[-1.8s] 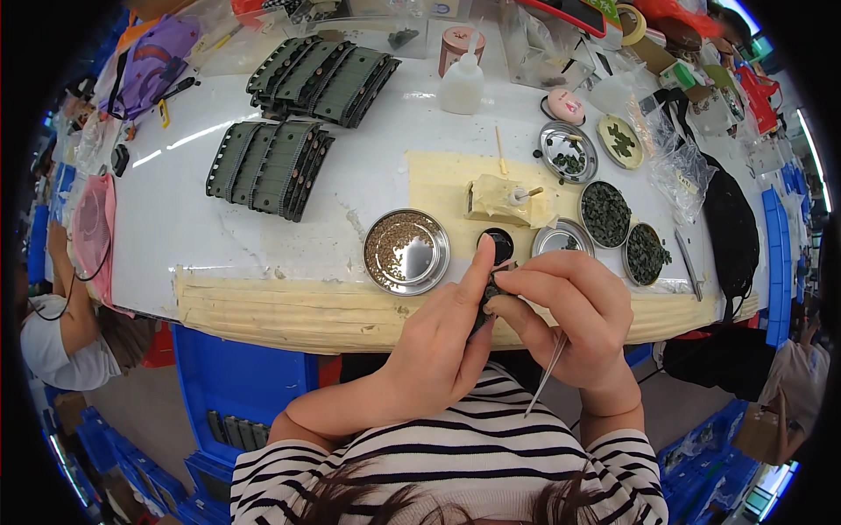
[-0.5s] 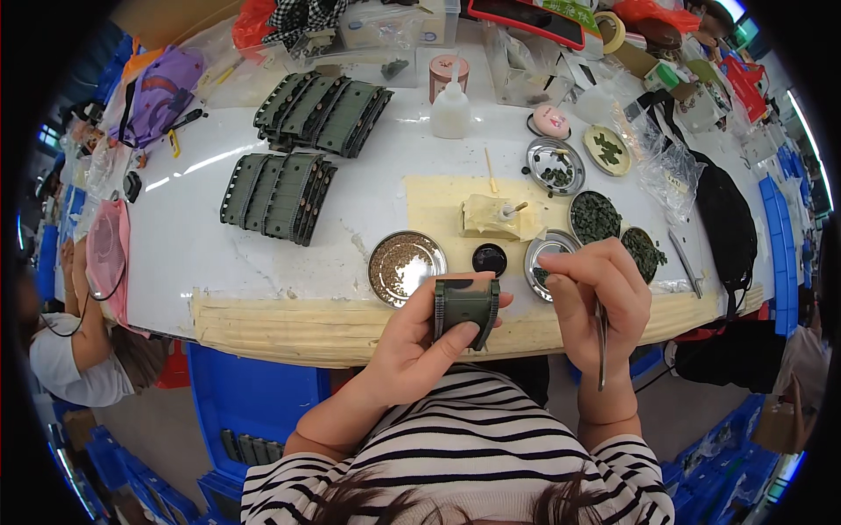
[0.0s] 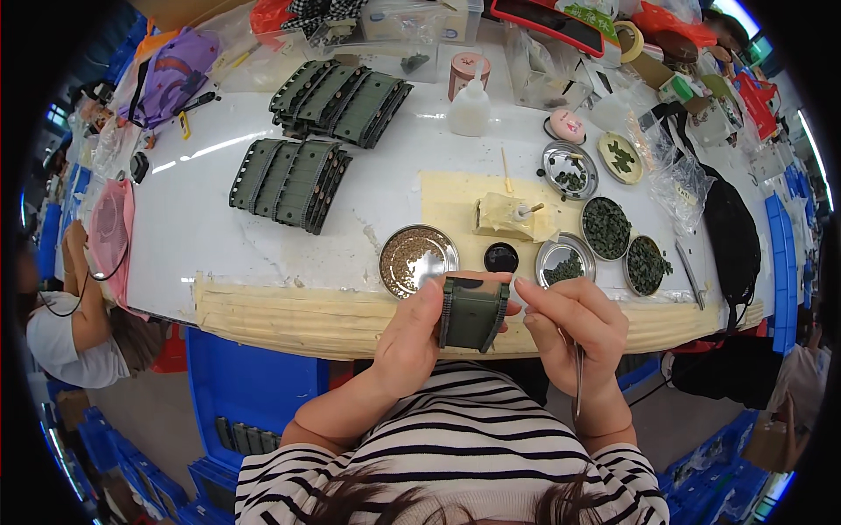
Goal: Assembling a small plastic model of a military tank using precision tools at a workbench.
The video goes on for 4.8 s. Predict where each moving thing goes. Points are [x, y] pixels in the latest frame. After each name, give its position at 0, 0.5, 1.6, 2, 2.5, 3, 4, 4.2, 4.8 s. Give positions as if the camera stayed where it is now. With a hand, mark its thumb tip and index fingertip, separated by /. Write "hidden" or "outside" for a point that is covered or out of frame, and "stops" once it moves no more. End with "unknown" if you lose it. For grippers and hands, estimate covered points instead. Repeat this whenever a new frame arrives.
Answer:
dark green model tank hull: [472, 314] [472, 315] [461, 313] [464, 321] [463, 317] [463, 314] [469, 301] [469, 301] [483, 293]
metal tweezers: [580, 371] [565, 382] [629, 319] [606, 285] [605, 284] [613, 268] [606, 310] [606, 312] [635, 283]
thin glue applicator needle with wooden handle: [532, 210] [532, 210] [551, 249] [523, 251] [523, 249] [552, 211] [539, 265] [538, 266] [571, 228]
left hand: [425, 273]/[500, 276] [430, 283]/[496, 276] [425, 251]/[483, 274] [426, 254]/[490, 282] unknown
right hand: [523, 315]/[526, 278] [511, 324]/[513, 287] [562, 241]/[567, 228] [550, 238]/[531, 237] [549, 237]/[531, 235] [563, 213]/[565, 206] [560, 262]/[545, 252] [548, 263]/[542, 251] [585, 225]/[577, 215]

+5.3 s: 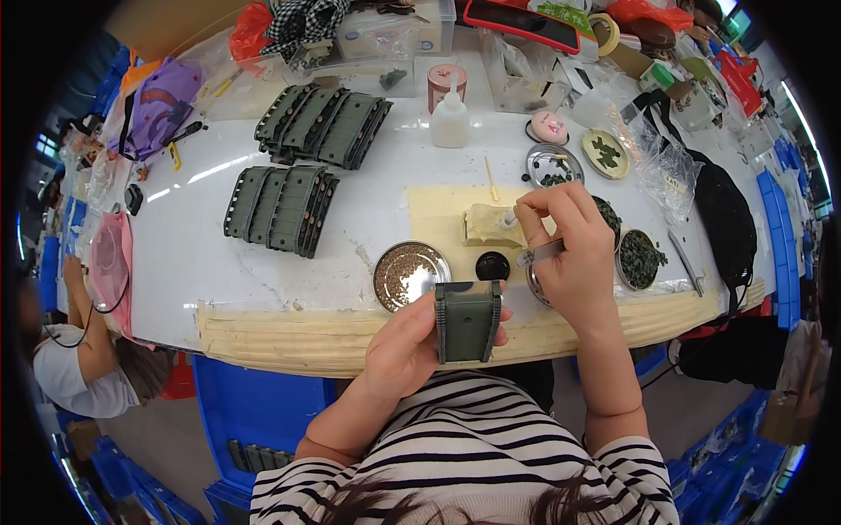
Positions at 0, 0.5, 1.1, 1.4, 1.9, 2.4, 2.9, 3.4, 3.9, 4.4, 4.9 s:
dark green model tank hull: [467, 320] [236, 316] [223, 311] stops
dark green model tank hull: [305, 211] [305, 211] [305, 211] [305, 211] [480, 337] [469, 338] [425, 327] [435, 332] [451, 333] [475, 322] [472, 313]
metal tweezers: [544, 251] [606, 272] [621, 315] [619, 323] [562, 340] [570, 353] [628, 299] [612, 291] [589, 297] [588, 335] [575, 317]
left hand: [423, 297]/[487, 283] [266, 320]/[233, 293] [262, 251]/[227, 243] [292, 237]/[258, 238] [482, 397]/[429, 306] [469, 421]/[430, 294] [428, 341]/[441, 261] [458, 331]/[460, 287] [467, 329]/[473, 304] [484, 309]/[493, 316] [464, 294]/[485, 306]
right hand: [524, 215]/[530, 207] [558, 233]/[565, 208] [579, 256]/[580, 246] [569, 269]/[573, 257] [487, 350]/[488, 317] [486, 379]/[498, 327] [656, 278]/[588, 279] [571, 297]/[569, 286] [552, 302]/[552, 290] [542, 364]/[520, 321] [538, 316]/[518, 295]

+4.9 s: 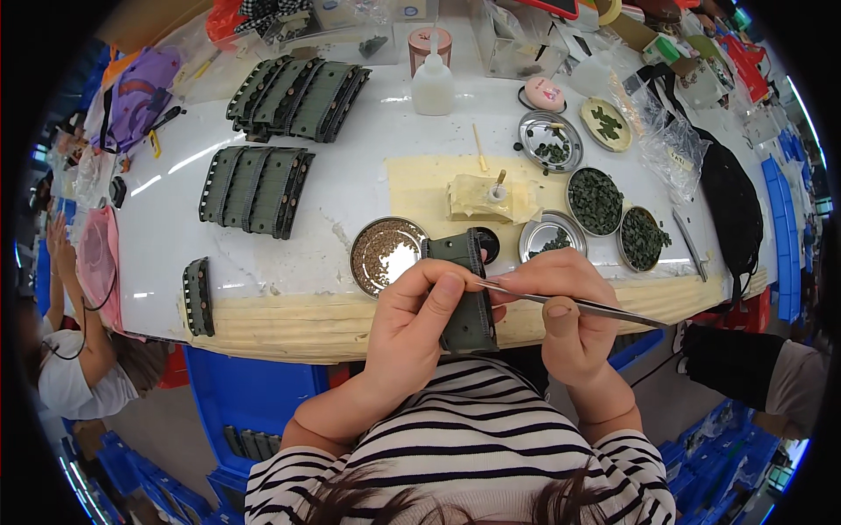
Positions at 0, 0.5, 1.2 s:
right hand: [530, 302]/[508, 278] [516, 308]/[501, 282] [508, 314]/[496, 283]

